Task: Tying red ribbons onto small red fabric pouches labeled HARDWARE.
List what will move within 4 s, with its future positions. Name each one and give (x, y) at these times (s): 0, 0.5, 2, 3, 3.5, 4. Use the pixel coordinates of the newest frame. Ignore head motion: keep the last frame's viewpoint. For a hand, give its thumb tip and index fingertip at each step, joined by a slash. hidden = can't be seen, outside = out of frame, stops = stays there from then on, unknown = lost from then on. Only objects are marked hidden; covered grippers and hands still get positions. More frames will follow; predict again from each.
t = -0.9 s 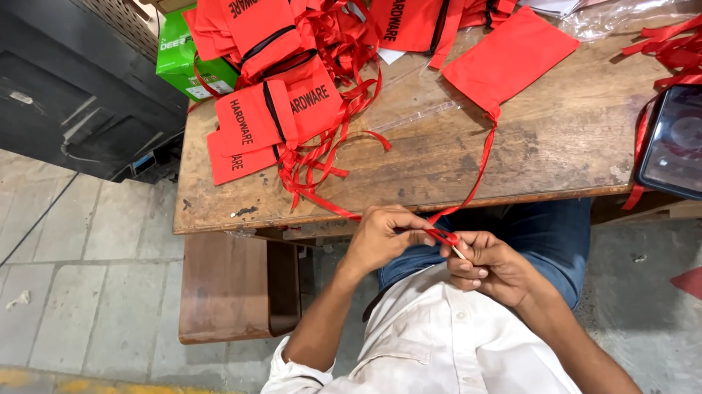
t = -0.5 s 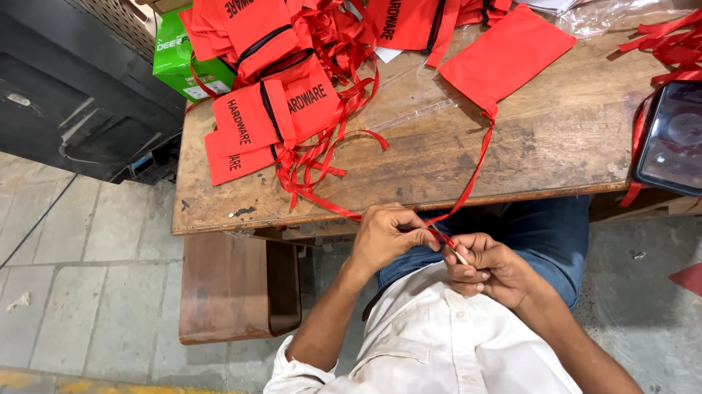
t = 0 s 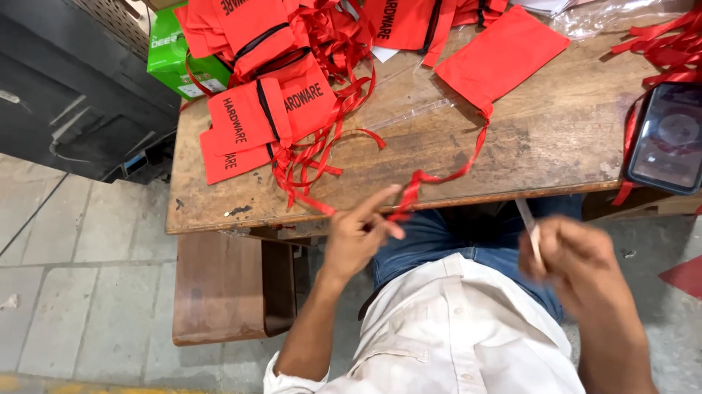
small knife with pale handle: (531, 228) (537, 109) hidden (540, 129) stops
red HARDWARE pouch: (408, 21) (408, 21) (414, 21) (444, 155) (444, 155) (443, 168)
long red ribbon: (327, 209) (288, 213) (360, 249) (376, 240) (473, 245) (462, 272)
left hand: (397, 230)/(402, 198) (252, 211)/(259, 196) (436, 273)/(439, 268) (441, 232)/(448, 238) (465, 231)/(463, 230) (463, 218)/(467, 210)
right hand: (544, 241)/(535, 254) (519, 126)/(536, 106) (429, 54)/(431, 39) (499, 227)/(494, 215) (515, 242)/(502, 239) (505, 242)/(497, 240)

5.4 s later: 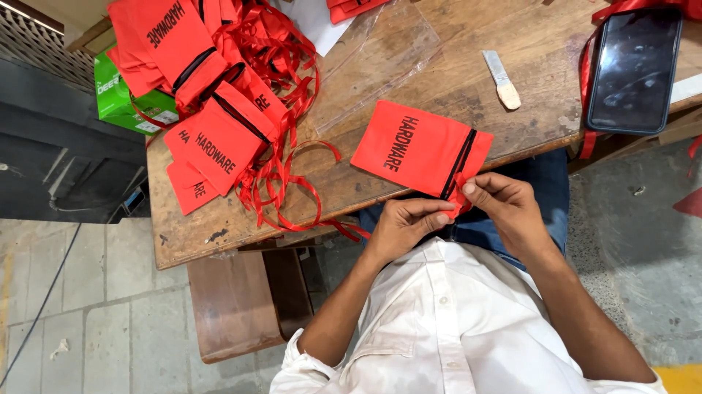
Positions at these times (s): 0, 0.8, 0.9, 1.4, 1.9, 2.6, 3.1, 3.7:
long red ribbon: (458, 208) (442, 241) (442, 241) (436, 256) stops
left hand: (444, 217)/(451, 206) (442, 218)/(447, 206) (442, 218)/(447, 206) (441, 219)/(447, 205) (441, 221)/(447, 205) (440, 215)/(444, 204) (439, 221)/(443, 204) (429, 211)/(434, 200)
right hand: (472, 189)/(462, 187) (472, 219)/(465, 223) (472, 218)/(464, 223) (465, 217)/(460, 223) (465, 217)/(460, 224) (460, 221)/(456, 216) (461, 220)/(456, 222) (455, 216)/(451, 210)

